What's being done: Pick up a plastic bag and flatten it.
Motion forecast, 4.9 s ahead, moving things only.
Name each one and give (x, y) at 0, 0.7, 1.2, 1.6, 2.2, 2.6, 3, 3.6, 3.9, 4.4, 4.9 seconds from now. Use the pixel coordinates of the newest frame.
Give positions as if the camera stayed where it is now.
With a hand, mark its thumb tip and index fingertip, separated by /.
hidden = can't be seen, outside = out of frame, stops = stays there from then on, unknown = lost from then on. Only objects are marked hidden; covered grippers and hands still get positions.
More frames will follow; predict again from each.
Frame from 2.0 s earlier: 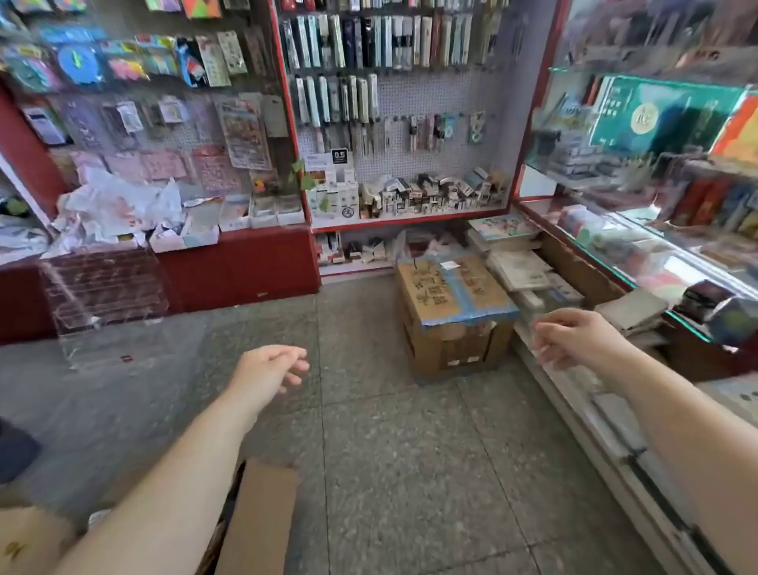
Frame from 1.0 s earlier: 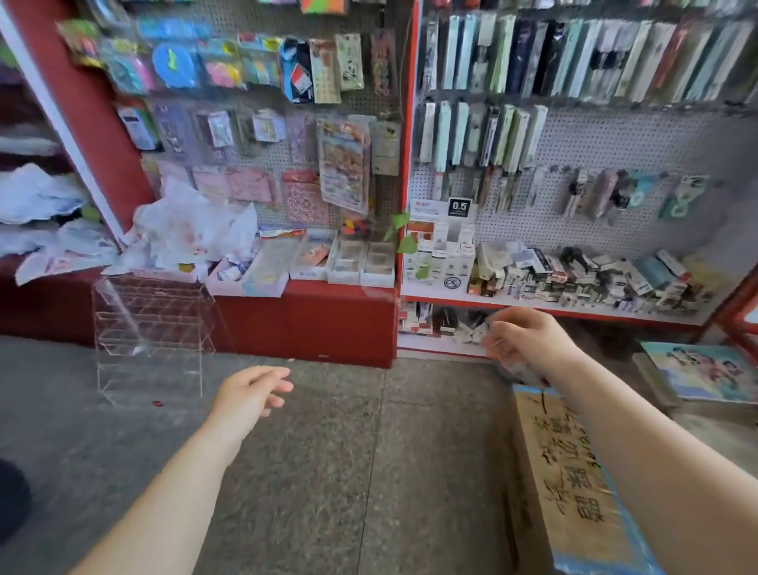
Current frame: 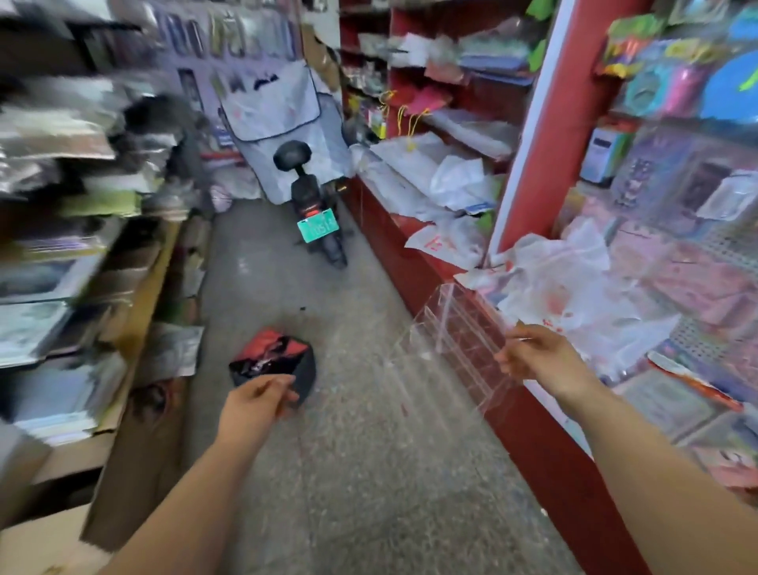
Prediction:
white plastic bag with red print: (448, 242) (448, 242) (448, 242) (448, 242) (448, 242) (448, 242) (448, 242) (448, 242) (448, 242) (435, 248) (432, 246)
left hand: (280, 378)/(293, 375) (271, 220)/(275, 221) (276, 181)/(281, 179) (331, 171)/(334, 168) (400, 176)/(402, 177) (414, 176)/(415, 178) (416, 185)/(415, 186) (431, 232)/(430, 232) (432, 246)/(439, 243) (423, 243)/(440, 244) (414, 242)/(431, 243)
right hand: (507, 345)/(498, 337) (345, 203)/(343, 199) (338, 174)/(334, 171) (370, 171)/(366, 168) (429, 181)/(427, 179) (440, 183)/(437, 180) (433, 195)/(430, 189) (445, 244)/(443, 239) (442, 256)/(440, 252) stops

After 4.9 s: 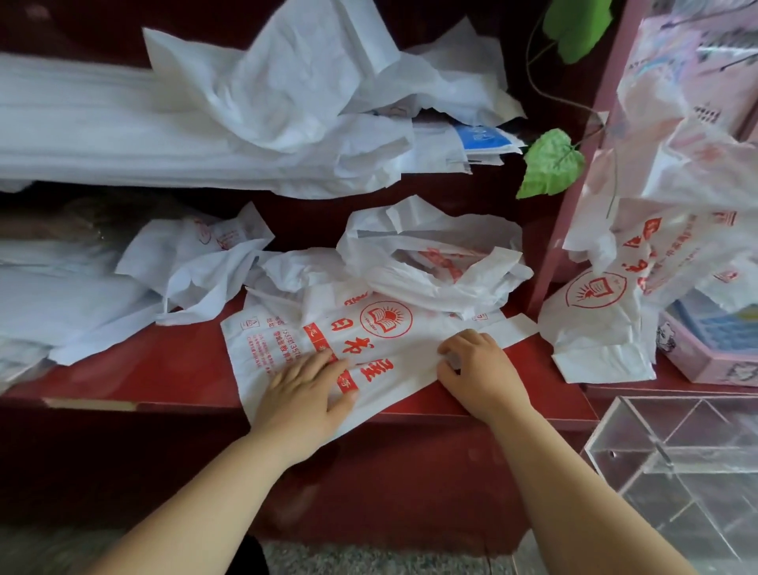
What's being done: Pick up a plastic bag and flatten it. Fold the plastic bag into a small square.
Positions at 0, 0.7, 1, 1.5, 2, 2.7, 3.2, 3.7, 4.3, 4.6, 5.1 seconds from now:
white plastic bag with red print: (355, 345) (359, 355) (367, 359) (356, 352) (360, 361) (376, 389) (353, 410) (386, 387) (393, 396) (396, 404) (417, 388)
left hand: (355, 392)/(354, 341) (375, 444)/(357, 383) (331, 427)/(344, 396) (321, 405)/(319, 389) (359, 433)/(363, 419) (252, 432)/(279, 401) (266, 454)/(274, 423) (296, 417)/(300, 412) (305, 401)/(298, 375) (326, 416)/(274, 338) (310, 423)/(318, 398)
right hand: (440, 353)/(434, 340) (442, 359)/(449, 347) (455, 423)/(475, 410) (448, 423)/(458, 393) (407, 435)/(400, 414) (445, 445)/(449, 384) (456, 452)/(444, 433) (493, 410)/(519, 457) (501, 402)/(517, 435) (513, 408)/(531, 443) (523, 378)/(527, 398)

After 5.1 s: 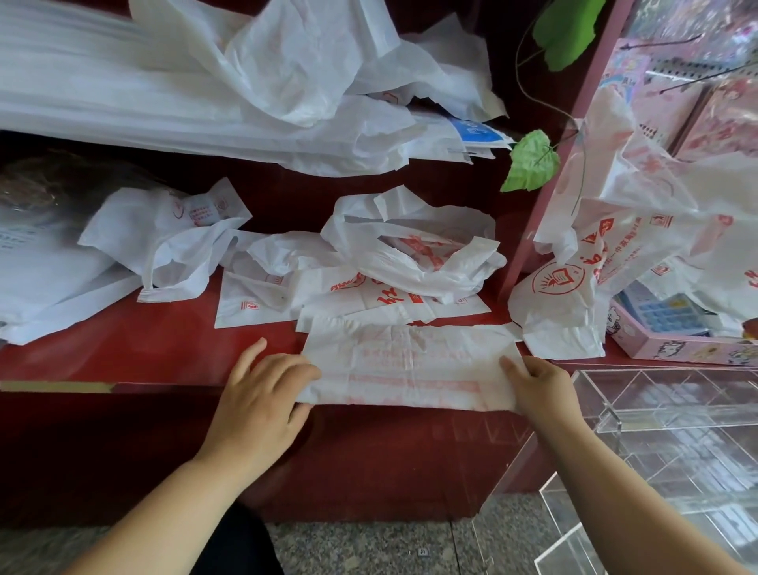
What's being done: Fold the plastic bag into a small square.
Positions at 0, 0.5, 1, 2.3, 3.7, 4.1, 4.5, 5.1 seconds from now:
white plastic bag with red print: (412, 363) (417, 353) (422, 366) (404, 361) (408, 363) (405, 362) (414, 361) (427, 372)
left hand: (308, 398)/(316, 374) (315, 320)/(313, 349) (317, 253)/(320, 272) (320, 285)/(322, 288) (333, 314)/(334, 306) (329, 281)/(319, 306) (354, 297)/(357, 275) (340, 323)/(348, 298)
right hand: (501, 355)/(502, 372) (532, 373)/(528, 331) (553, 293)/(538, 310) (493, 301)/(494, 309) (476, 287)/(474, 312) (476, 303)/(474, 318) (482, 301)/(489, 316) (490, 312)/(486, 300)

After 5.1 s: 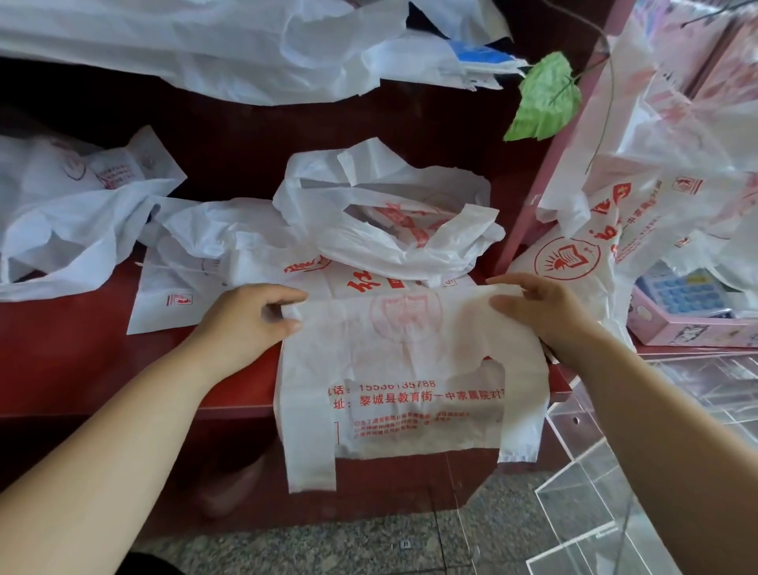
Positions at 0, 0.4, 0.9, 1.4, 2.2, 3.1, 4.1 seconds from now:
white plastic bag with red print: (410, 373) (412, 349) (407, 345) (390, 341) (359, 371) (366, 365) (397, 331)
left hand: (300, 315)/(310, 283) (269, 248)/(291, 257) (269, 239)/(273, 261) (295, 260)/(297, 246) (319, 308)/(330, 267) (257, 433)/(280, 370) (277, 372)/(276, 382)
right hand: (486, 297)/(482, 282) (521, 271)/(529, 295) (556, 258)/(554, 289) (517, 254)/(497, 275) (383, 316)/(387, 272) (462, 464)/(463, 378) (504, 329)/(507, 346)

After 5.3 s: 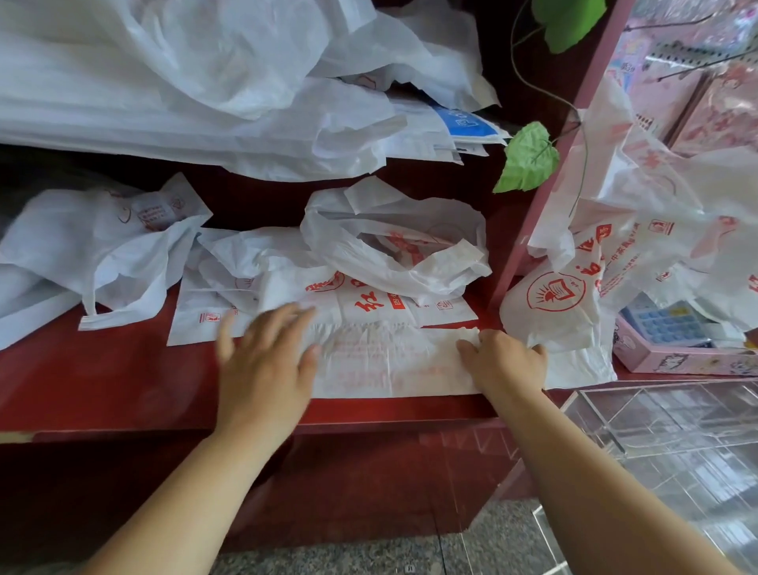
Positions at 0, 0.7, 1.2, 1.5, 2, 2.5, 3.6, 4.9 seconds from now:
white plastic bag with red print: (388, 360) (383, 362) (398, 366) (387, 401) (412, 408) (436, 382) (443, 360) (454, 402)
left hand: (320, 338)/(312, 313) (358, 363)/(361, 321) (390, 380)/(355, 321) (295, 539)/(329, 412) (352, 460)/(367, 440) (417, 414)/(409, 414) (436, 378)/(419, 316) (432, 452)/(448, 407)
right hand: (470, 328)/(477, 346) (384, 357)/(383, 322) (428, 409)/(442, 393) (434, 441)/(447, 347) (419, 442)/(400, 419) (440, 434)/(437, 403) (482, 344)/(480, 349) (502, 434)/(478, 419)

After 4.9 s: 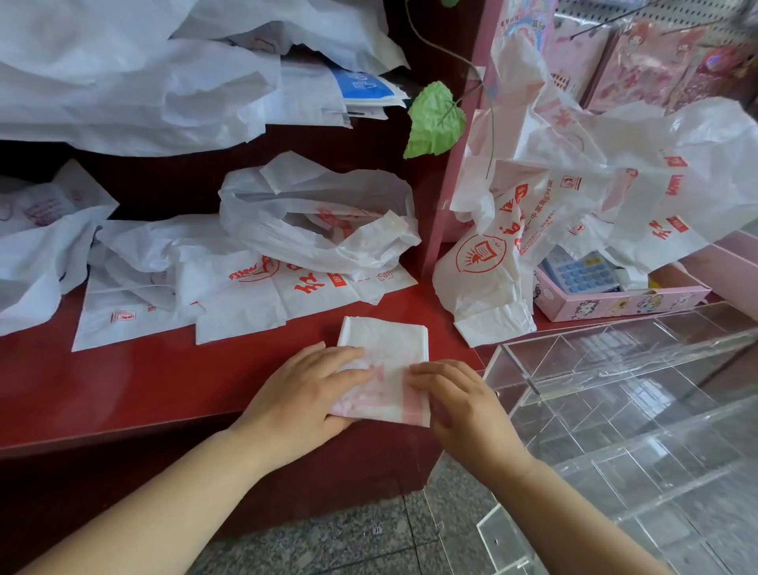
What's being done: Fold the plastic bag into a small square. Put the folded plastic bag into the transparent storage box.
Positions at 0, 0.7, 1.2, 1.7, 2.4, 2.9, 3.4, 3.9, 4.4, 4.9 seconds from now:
white plastic bag with red print: (383, 370) (388, 340) (397, 336) (409, 339) (396, 376) (428, 358) (607, 308) (568, 366) (562, 391) (567, 392)
left hand: (362, 420)/(377, 375) (351, 325)/(349, 325) (367, 316)/(375, 304) (406, 336)/(421, 303) (400, 373)/(393, 344) (421, 320)/(387, 345) (584, 275)/(561, 285) (579, 355)/(564, 348) (569, 386)/(565, 355) (436, 369)/(448, 366)
right hand: (428, 394)/(408, 383) (421, 344)/(423, 353) (433, 329)/(432, 313) (432, 356)/(422, 336) (416, 357)/(415, 311) (462, 355)/(445, 351) (587, 360)/(600, 332) (587, 369)/(598, 341) (594, 381)/(600, 342) (590, 386)/(571, 365)

